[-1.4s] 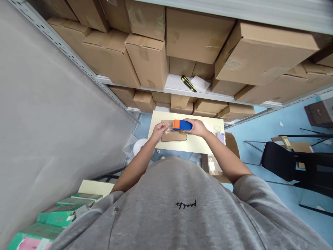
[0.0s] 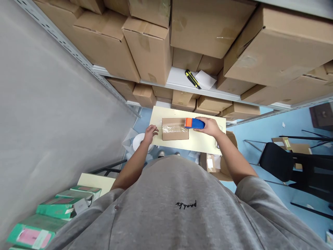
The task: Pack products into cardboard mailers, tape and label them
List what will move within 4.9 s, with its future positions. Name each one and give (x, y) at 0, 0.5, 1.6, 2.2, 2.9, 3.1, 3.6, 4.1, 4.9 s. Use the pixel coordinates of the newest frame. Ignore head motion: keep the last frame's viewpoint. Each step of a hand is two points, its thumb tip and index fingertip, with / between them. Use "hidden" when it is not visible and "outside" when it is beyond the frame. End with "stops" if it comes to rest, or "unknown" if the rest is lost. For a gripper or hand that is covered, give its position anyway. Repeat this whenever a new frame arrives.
small brown cardboard mailer box: (175, 129) (175, 129) (177, 128) (175, 127) (185, 127) (185, 128) (175, 129) (179, 127) (179, 126)
blue and orange tape dispenser: (194, 124) (196, 125) (197, 126) (202, 129) (204, 126) (196, 126) (188, 126) (196, 125) (206, 126)
left hand: (156, 126)/(154, 129) (157, 128)/(155, 131) (188, 137)/(184, 118) (182, 140)/(183, 119) (186, 139)/(193, 118) (181, 140)/(184, 118) (165, 140)/(167, 121) (176, 139)/(180, 121) (188, 138)/(193, 119)
right hand: (194, 129)/(194, 119) (195, 130)/(195, 120) (198, 132)/(197, 122) (203, 134)/(202, 125) (204, 132)/(204, 122) (199, 130)/(196, 121) (191, 129)/(188, 122) (200, 128)/(196, 121) (208, 130)/(206, 123)

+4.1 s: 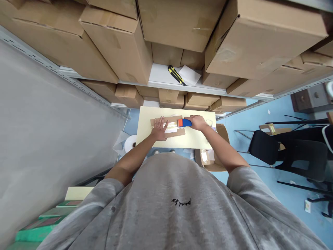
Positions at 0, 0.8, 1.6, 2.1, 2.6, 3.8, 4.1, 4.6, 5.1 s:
small brown cardboard mailer box: (168, 127) (168, 126) (168, 128) (160, 128) (158, 128) (164, 123) (164, 124) (165, 128) (168, 127)
blue and orange tape dispenser: (184, 123) (195, 123) (187, 121) (171, 125) (173, 123) (192, 122) (182, 121) (174, 123) (177, 123)
left hand: (166, 139)/(168, 121) (179, 136)/(182, 117) (169, 139)/(172, 120) (157, 141)/(153, 121) (157, 140)/(157, 117) (167, 135)/(174, 116) (161, 137)/(164, 119) (147, 143)/(145, 125) (166, 139)/(164, 118)
right hand: (188, 126)/(184, 119) (197, 127)/(195, 119) (191, 123)/(187, 114) (178, 126)/(171, 118) (180, 126)/(173, 117) (192, 126)/(192, 117) (186, 125)/(183, 116) (179, 125)/(174, 117) (183, 125)/(178, 118)

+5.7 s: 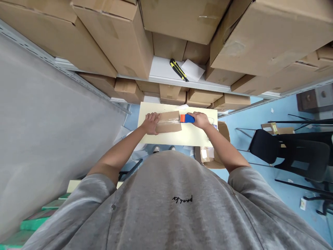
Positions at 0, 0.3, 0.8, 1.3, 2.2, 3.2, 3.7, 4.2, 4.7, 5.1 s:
blue and orange tape dispenser: (187, 119) (187, 118) (190, 119) (191, 119) (187, 121) (189, 122) (191, 123) (193, 124) (192, 129) (192, 130)
left hand: (157, 135)/(159, 114) (171, 135)/(172, 113) (173, 133)/(178, 114) (173, 132)/(179, 115) (182, 132)/(185, 118) (182, 132)/(182, 121) (182, 132)/(184, 126) (183, 132)/(183, 127) (174, 127)/(167, 113) (164, 123)/(153, 115)

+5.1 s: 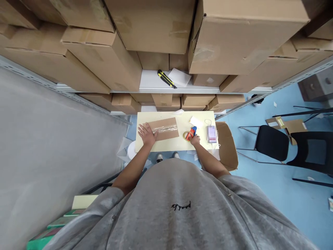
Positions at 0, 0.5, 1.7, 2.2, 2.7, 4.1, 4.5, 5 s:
folded strip of white labels: (196, 122) (196, 122) (192, 121) (191, 121) (191, 119) (188, 120) (187, 118) (185, 116)
left hand: (159, 130)/(148, 123) (159, 129)/(150, 121) (160, 128)/(151, 120) (160, 128)/(151, 121) (160, 129)/(151, 121) (182, 119)/(179, 121) (179, 120)/(177, 121) (182, 128)/(189, 120)
right hand: (190, 136)/(194, 135) (193, 128)/(191, 125) (191, 124)/(194, 118) (190, 123)/(193, 117) (192, 116)/(194, 113) (191, 118)/(192, 118) (188, 120)/(192, 116) (185, 121)/(183, 122)

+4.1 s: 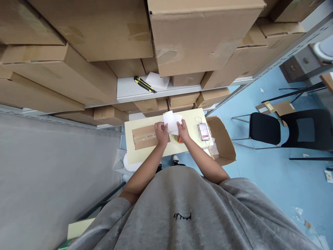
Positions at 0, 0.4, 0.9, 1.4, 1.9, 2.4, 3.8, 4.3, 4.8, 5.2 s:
folded strip of white labels: (174, 123) (172, 121) (170, 120) (168, 123) (168, 125) (167, 124) (170, 118) stops
single white label: hidden hidden hidden hidden hidden hidden hidden (161, 128) (158, 132) (157, 134)
left hand: (167, 123)/(165, 126) (164, 126)/(163, 126) (167, 133)/(173, 124) (168, 130)/(172, 129) (166, 129)/(165, 132) (165, 128)/(165, 129) (165, 130)/(165, 132) (161, 121)/(159, 119) (161, 123)/(159, 125) (160, 123)/(159, 126)
right hand: (177, 121)/(178, 120) (174, 124)/(179, 118) (171, 125)/(170, 126) (170, 127)/(168, 126) (170, 127)/(168, 124) (166, 127)/(168, 129) (166, 123)/(166, 123) (166, 122)/(167, 115) stops

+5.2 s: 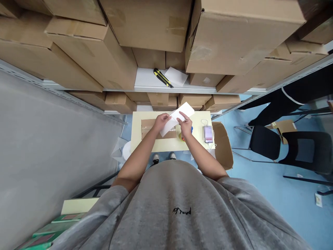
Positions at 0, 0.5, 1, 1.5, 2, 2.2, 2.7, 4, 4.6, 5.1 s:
folded strip of white labels: (183, 112) (183, 112) (178, 119) (172, 124) (175, 124) (178, 123) (184, 119) (187, 123) stops
single white label: (167, 127) (167, 127) (161, 128) (161, 129) (162, 129) (160, 128) (172, 120) (163, 123) (149, 117) (154, 115)
left hand: (172, 117)/(170, 120) (175, 118)/(172, 120) (171, 121)/(169, 119) (171, 123)/(169, 121) (168, 121)/(166, 121) (163, 119)/(162, 119) (172, 118)/(173, 117) (155, 127)/(157, 127) (146, 123)/(147, 125) (151, 121)/(152, 124)
right hand: (177, 118)/(179, 113) (178, 118)/(180, 112) (178, 121)/(183, 115) (169, 120)/(169, 122) (174, 118)/(174, 122) (180, 117)/(179, 121) (184, 118)/(182, 117) (166, 127)/(168, 125) (154, 128)/(156, 124) (159, 126)/(160, 121)

